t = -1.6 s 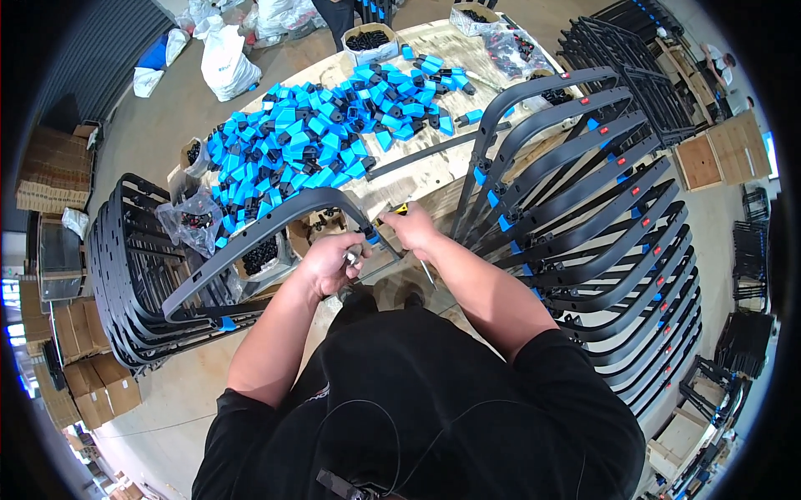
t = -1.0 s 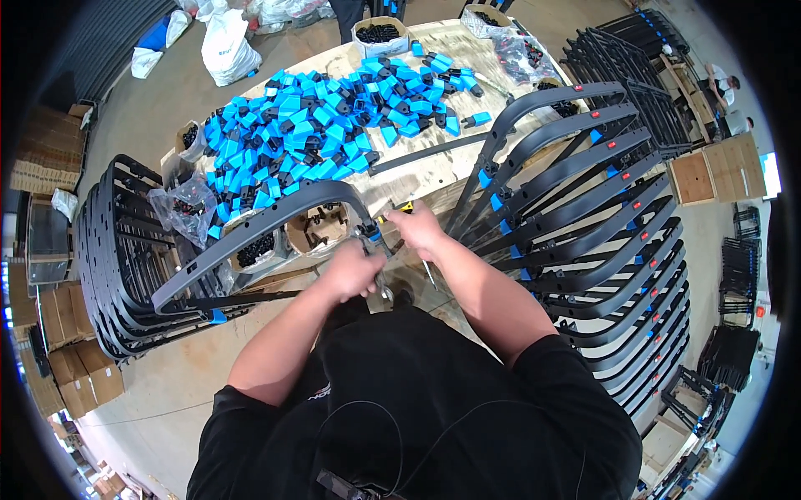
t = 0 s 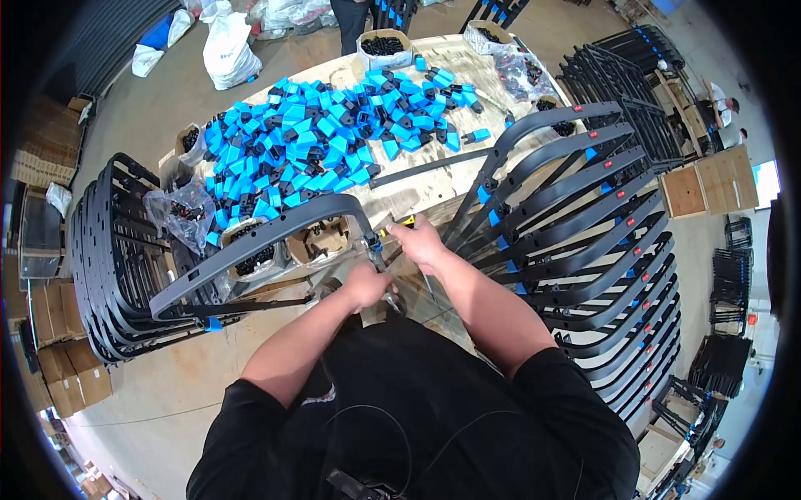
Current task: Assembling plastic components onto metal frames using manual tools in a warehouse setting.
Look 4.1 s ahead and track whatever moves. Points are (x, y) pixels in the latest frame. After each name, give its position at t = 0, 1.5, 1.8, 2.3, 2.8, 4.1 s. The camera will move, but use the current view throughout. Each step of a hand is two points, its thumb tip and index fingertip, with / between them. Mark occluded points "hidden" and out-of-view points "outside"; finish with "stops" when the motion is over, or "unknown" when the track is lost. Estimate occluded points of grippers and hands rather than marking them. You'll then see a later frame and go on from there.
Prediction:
silver wrench: (386, 287) (378, 278) (372, 268) (375, 270) (380, 285) (373, 260)
left hand: (389, 277)/(388, 278) (386, 278)/(382, 286) (381, 277)/(369, 278) (388, 281)/(376, 284) (388, 263)/(393, 274) (388, 271)/(373, 269)
right hand: (389, 226)/(400, 224) (388, 228)/(402, 226) (385, 226)/(398, 223) (389, 227)/(404, 226) (394, 225)/(407, 222) (392, 257)/(403, 248)

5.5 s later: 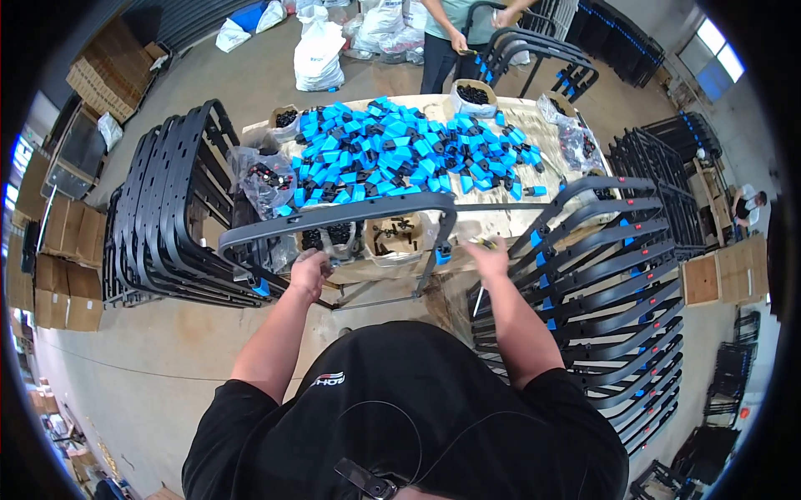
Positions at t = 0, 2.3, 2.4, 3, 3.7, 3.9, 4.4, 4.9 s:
black U-shaped metal frame with blue fittings: (338, 215) (337, 232) (335, 230) (336, 231) (348, 236) (347, 241) (343, 230) (323, 223)
yellow and black T-handle hex key: (486, 242) (344, 219) stops
left hand: (326, 254)/(326, 251) (269, 288)/(263, 297) (266, 286)/(261, 295) (273, 288)/(258, 280) (280, 285)/(275, 276) (277, 284)/(273, 274) (280, 285)/(274, 274) (250, 299)/(240, 283)
right hand: (465, 244)/(489, 236) (434, 260)/(446, 271) (437, 257)/(448, 270) (439, 263)/(452, 269) (445, 267)/(457, 265) (440, 255)/(452, 251) (458, 224)/(471, 209) (331, 163)/(341, 159)

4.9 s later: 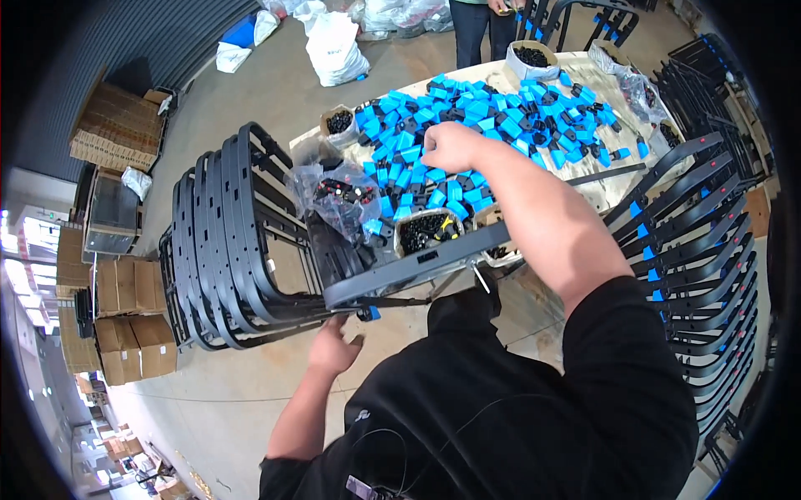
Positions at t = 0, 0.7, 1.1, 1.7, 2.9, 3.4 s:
black plastic latch with red button: hidden hidden hidden (349, 192) (424, 256) (423, 257)
left hand: (359, 336)/(342, 321) (362, 209)/(360, 203) (356, 218)/(361, 208) (348, 200)/(344, 186) (419, 269)/(416, 252) (424, 278)/(420, 236)
right hand: (421, 170)/(429, 161) (418, 184)/(431, 184) (420, 192)/(430, 188) (417, 189)/(428, 185) (416, 182)/(424, 174) (415, 182)/(422, 174)

